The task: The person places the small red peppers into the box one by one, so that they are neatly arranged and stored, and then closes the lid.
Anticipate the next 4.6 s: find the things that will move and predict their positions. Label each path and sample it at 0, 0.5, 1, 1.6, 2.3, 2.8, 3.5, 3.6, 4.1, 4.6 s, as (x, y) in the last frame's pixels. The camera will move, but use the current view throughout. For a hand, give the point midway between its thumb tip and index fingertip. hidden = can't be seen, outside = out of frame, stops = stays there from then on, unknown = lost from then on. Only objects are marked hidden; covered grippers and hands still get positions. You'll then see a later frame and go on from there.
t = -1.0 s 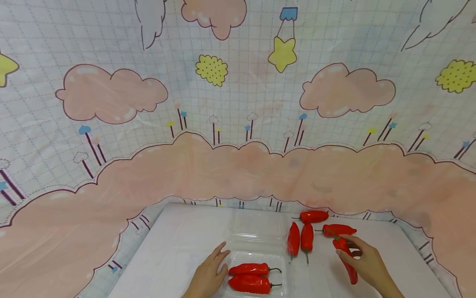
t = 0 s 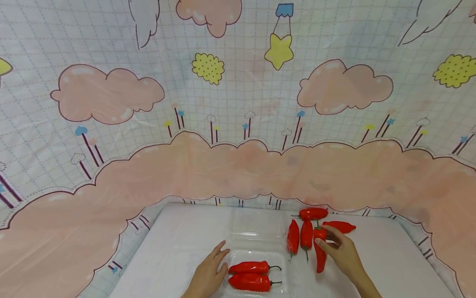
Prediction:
small red pepper: (321, 248) (312, 247) (301, 246) (290, 245) (277, 246) (269, 245) (261, 246) (260, 246) (255, 248) (252, 251)
right hand: (312, 231) (308, 228) (298, 226) (288, 228) (278, 231) (272, 232) (262, 235) (261, 236) (256, 240) (254, 244)

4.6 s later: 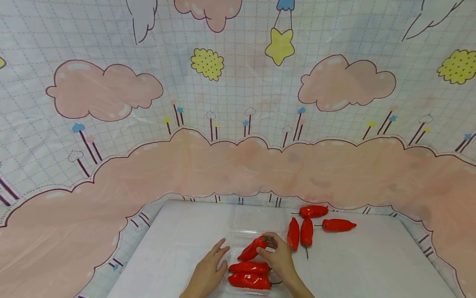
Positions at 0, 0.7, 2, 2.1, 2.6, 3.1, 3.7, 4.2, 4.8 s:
right hand: (254, 242) (254, 248) (254, 246) (254, 245) (259, 240) (271, 233) (281, 231) (291, 231) (303, 231)

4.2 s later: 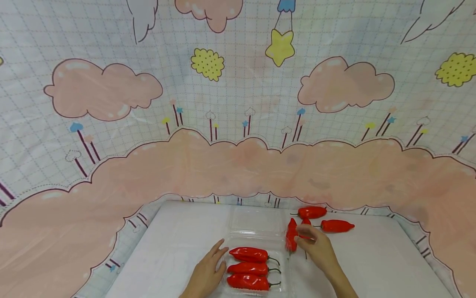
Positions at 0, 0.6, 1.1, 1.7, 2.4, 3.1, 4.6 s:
right hand: (290, 232) (302, 232) (313, 227) (319, 223) (323, 222) (322, 225) (325, 232)

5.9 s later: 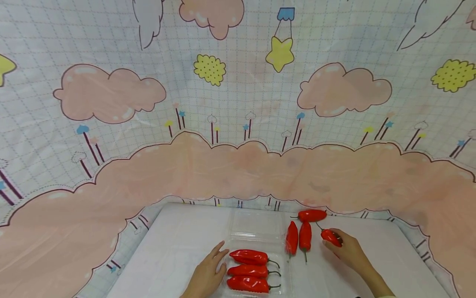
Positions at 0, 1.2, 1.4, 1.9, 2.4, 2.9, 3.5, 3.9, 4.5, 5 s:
small red pepper: (335, 240) (328, 240) (326, 241) (325, 246) (322, 248) (316, 250) (305, 251) (298, 249) (288, 249) (280, 248)
right hand: (321, 236) (312, 232) (311, 231) (309, 230) (308, 228) (304, 229) (296, 228) (293, 228) (288, 229) (283, 234)

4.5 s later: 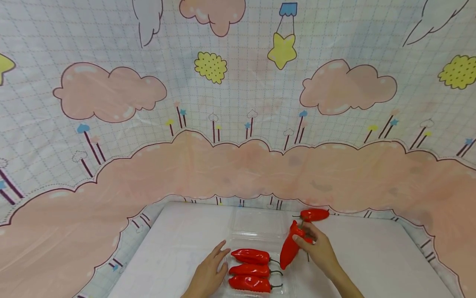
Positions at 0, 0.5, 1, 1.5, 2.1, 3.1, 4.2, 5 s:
small red pepper: (290, 248) (282, 248) (275, 248) (270, 249) (265, 251) (255, 256) (252, 259) (250, 259)
right hand: (290, 228) (285, 234) (279, 236) (273, 240) (268, 243) (261, 251) (257, 260) (258, 256)

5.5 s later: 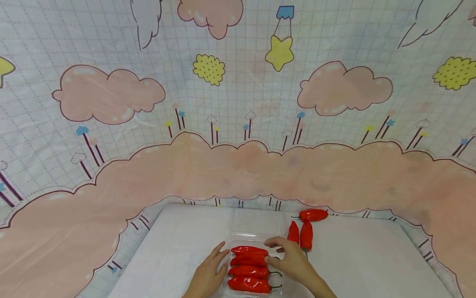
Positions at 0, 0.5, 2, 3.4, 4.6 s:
right hand: (258, 253) (264, 245) (297, 229) (303, 231) (305, 234)

